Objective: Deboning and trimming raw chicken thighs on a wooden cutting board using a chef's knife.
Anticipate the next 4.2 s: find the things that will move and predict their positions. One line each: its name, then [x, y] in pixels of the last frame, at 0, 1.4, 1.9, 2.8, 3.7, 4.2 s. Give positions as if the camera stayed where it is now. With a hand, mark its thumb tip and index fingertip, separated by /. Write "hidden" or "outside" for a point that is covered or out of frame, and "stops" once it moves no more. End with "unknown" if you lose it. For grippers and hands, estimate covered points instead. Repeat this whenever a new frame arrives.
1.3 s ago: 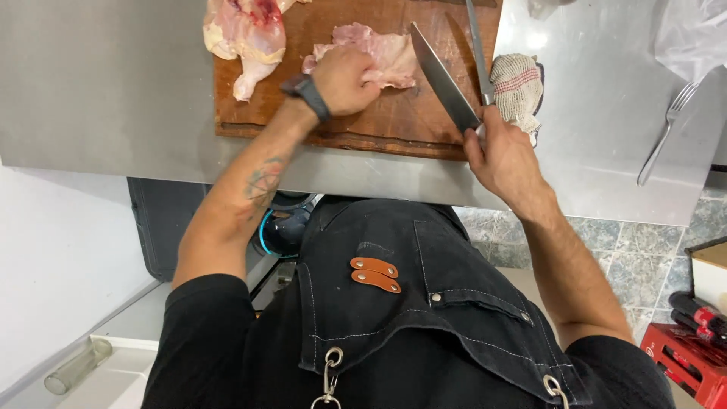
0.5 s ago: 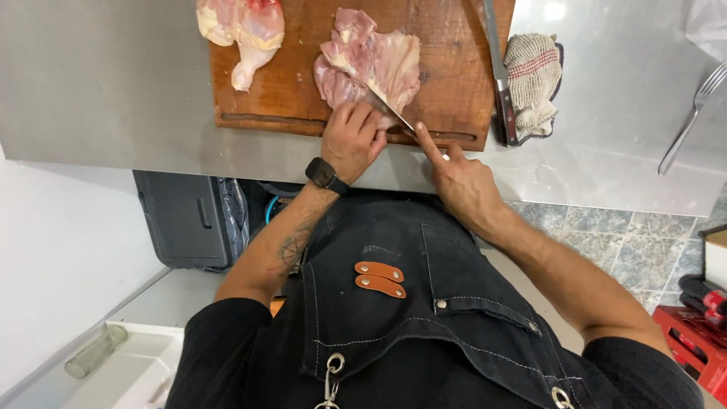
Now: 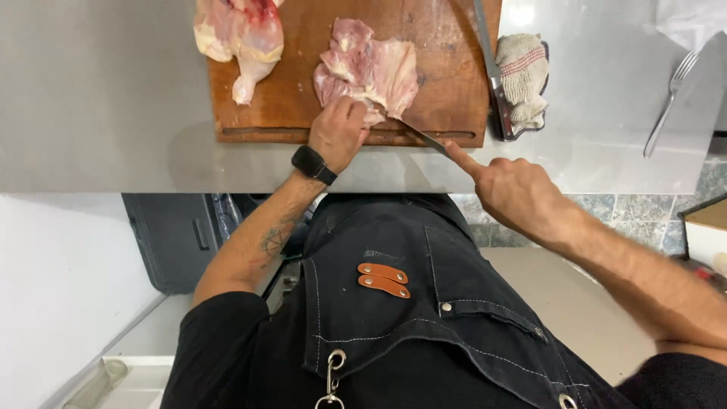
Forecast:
chef's knife with white handle: [429, 141] [376, 102] [326, 80] [465, 160] [499, 172] [400, 116]
thin flap of raw chicken: hidden [357, 118] [353, 118] outside outside outside
left hand: [363, 123]/[361, 107] [323, 98]/[315, 103] [318, 97]/[312, 112] outside outside [336, 100]/[333, 94]
right hand: [496, 182]/[453, 148] [418, 128]/[380, 105] [389, 113]/[352, 92] [487, 205]/[481, 158] [500, 219]/[515, 173] [427, 151]/[414, 118]

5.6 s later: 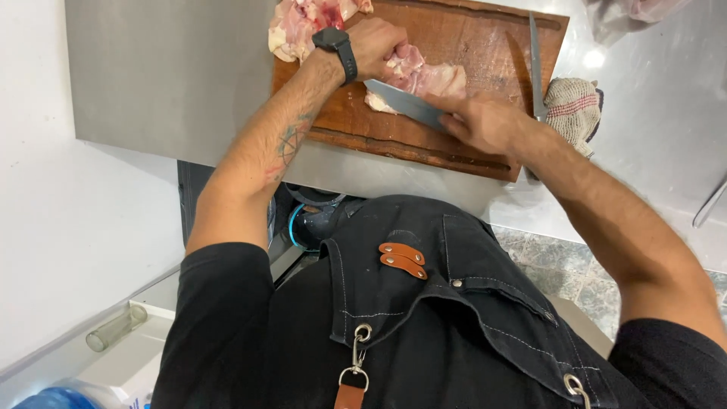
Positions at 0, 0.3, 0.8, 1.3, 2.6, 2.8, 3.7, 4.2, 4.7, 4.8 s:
chef's knife with white handle: [413, 108] [412, 114] [398, 118] [385, 128] [576, 225] [576, 224] [522, 179] [527, 177] [438, 104] [435, 107]
boneless raw chicken thigh: [420, 75] [420, 76] [417, 82] [407, 92] [462, 112] [462, 112] [457, 117] [461, 108] [426, 93] [424, 93]
left hand: [400, 85]/[397, 55] [385, 70]/[393, 55] [383, 65]/[392, 60] [378, 58]/[389, 58] [593, 28]/outside [493, 139]/[502, 132] [437, 110]/[427, 89] [429, 78]/[416, 70] [410, 107]/[412, 95] [419, 116]/[424, 103]
right hand: [442, 120]/[425, 97] [443, 124]/[422, 100] [420, 126]/[398, 102] [426, 158]/[396, 124] [554, 264]/[586, 241] [551, 259]/[591, 238] [512, 220]/[540, 190] [511, 215]/[544, 184] [453, 168]/[452, 128] [451, 169]/[448, 130]

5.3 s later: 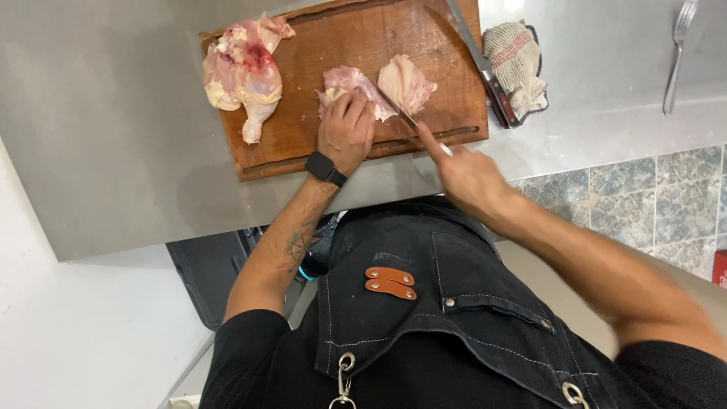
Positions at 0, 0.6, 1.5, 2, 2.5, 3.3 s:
chef's knife with white handle: [403, 116] [500, 155] [475, 109] [457, 92] [415, 62] [511, 119]
boneless raw chicken thigh: [352, 89] [346, 102] [346, 102] [346, 102] [316, 91] outside
pale raw chicken piece: [406, 84] [422, 95] [313, 79] [343, 91] [316, 82] outside
left hand: [374, 114]/[371, 102] [421, 107]/[414, 92] [334, 78]/[330, 74] [288, 76]/[286, 65] [330, 86]/[315, 69] unknown
right hand: [450, 172]/[422, 128] [516, 209]/[515, 170] [508, 145]/[497, 121] [500, 115]/[482, 100] [463, 92]/[449, 72] [531, 172]/[539, 146]

